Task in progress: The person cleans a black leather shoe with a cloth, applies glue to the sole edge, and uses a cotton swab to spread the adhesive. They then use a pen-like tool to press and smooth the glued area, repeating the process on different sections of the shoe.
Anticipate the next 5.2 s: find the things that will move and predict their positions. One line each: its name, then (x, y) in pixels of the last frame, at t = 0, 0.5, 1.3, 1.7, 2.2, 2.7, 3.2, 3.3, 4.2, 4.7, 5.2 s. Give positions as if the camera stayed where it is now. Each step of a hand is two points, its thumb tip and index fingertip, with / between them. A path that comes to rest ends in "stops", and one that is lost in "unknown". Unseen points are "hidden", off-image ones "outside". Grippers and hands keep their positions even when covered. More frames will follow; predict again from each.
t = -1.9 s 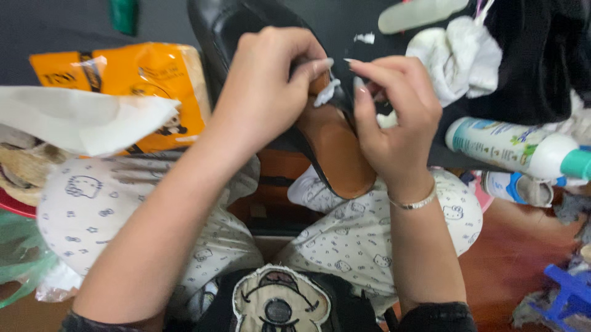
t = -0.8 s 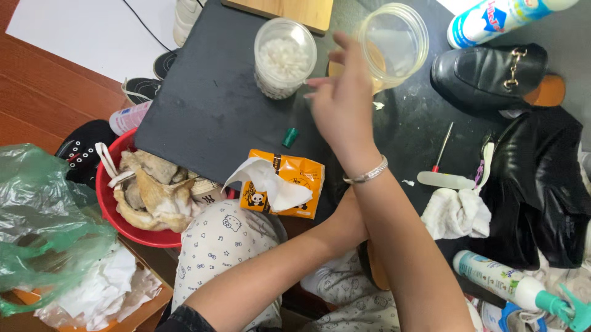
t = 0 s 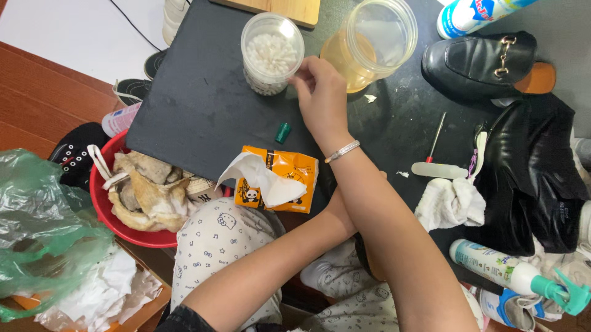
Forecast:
black leather mule shoe with tan insole: (362, 236) (355, 212) (361, 196) (361, 192) (358, 188) (359, 191) stops
white cotton swab: hidden (334, 84) (394, 208) (386, 210) (374, 205) (393, 207) stops
left hand: (383, 189)/(381, 184) (381, 190)/(379, 181) (375, 174)/(371, 174) (377, 173)/(373, 172) (377, 172)/(372, 172) (377, 172)/(373, 172) (378, 174)/(373, 173) (376, 175)/(371, 174) (375, 174)/(373, 169) stops
right hand: (291, 78)/(298, 74) (350, 101)/(353, 98) (410, 217)/(402, 210) (396, 218)/(395, 207) (390, 222)/(383, 203) (404, 220)/(399, 208) (401, 217)/(395, 204) (402, 216)/(398, 205) (397, 206)/(396, 203) stops

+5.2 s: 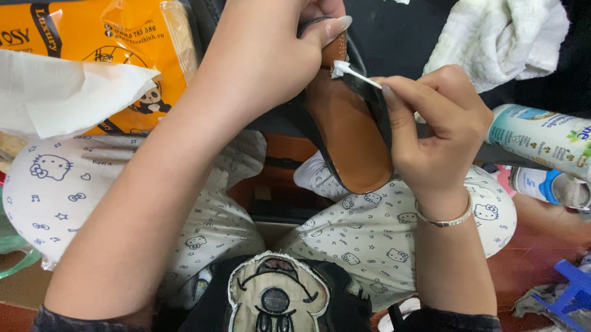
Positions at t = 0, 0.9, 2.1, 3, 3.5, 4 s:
black leather mule shoe with tan insole: (310, 74) (311, 71) (314, 75) (323, 70) (325, 67) (316, 73)
white cotton swab: (372, 83) (466, 36) (397, 28) stops
small translucent glue bottle: hidden hidden (516, 56) (491, 2) outside (510, 4)
small scrap of white tissue: (339, 69) (334, 57) stops
left hand: (341, 23)/(330, 10) (334, 14)/(327, 9) (347, 4)/(333, 3) outside outside outside
right hand: (390, 90)/(384, 83) (470, 66)/(465, 46) (541, 72)/(524, 34) (522, 17)/(470, 14) (498, 6)/outside (589, 3)/(508, 14)

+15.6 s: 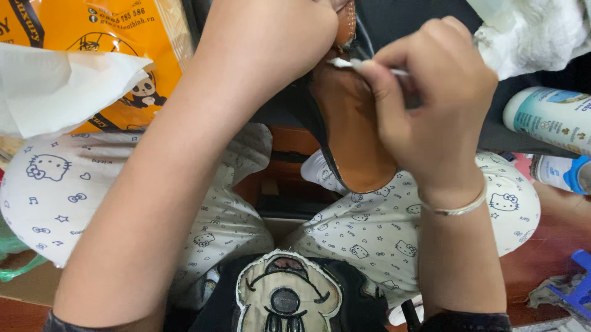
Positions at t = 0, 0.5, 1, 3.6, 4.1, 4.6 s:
white cotton swab: (371, 68) (389, 65) (389, 67) (373, 62) (376, 63) (385, 59)
small scrap of white tissue: (339, 63) (349, 51) (349, 51) hidden hidden hidden
right hand: (374, 65)/(390, 80) (377, 65)/(399, 69) (372, 52)/(392, 72) (370, 36)/(382, 62) (372, 38)/(394, 71) (382, 33)/(401, 85)

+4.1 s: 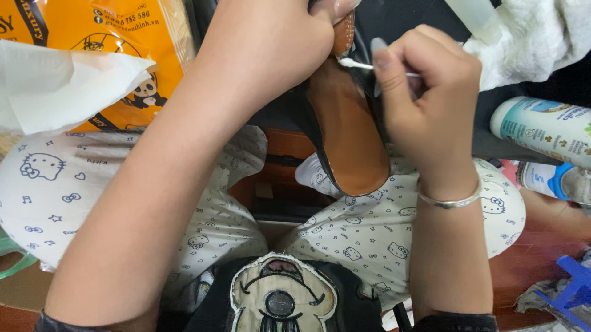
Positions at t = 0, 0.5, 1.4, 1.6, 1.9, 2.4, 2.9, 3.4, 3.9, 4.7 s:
black leather mule shoe with tan insole: (316, 76) (313, 78) (309, 82) (309, 84) (301, 85) (296, 74) (284, 56) (286, 52) (288, 56) (292, 53)
white cotton swab: (379, 68) (386, 64) (369, 114) (388, 115) (358, 119) (340, 113) (355, 118) (359, 114) (458, 70) (470, 83)
right hand: (376, 44)/(395, 76) (386, 39)/(401, 91) (359, 96)/(376, 120) (382, 96)/(393, 125) (359, 118)/(366, 123) (336, 111)/(347, 119) (348, 110)/(359, 119) (350, 111)/(352, 121) (470, 73)/(450, 96) (447, 81)/(457, 89)

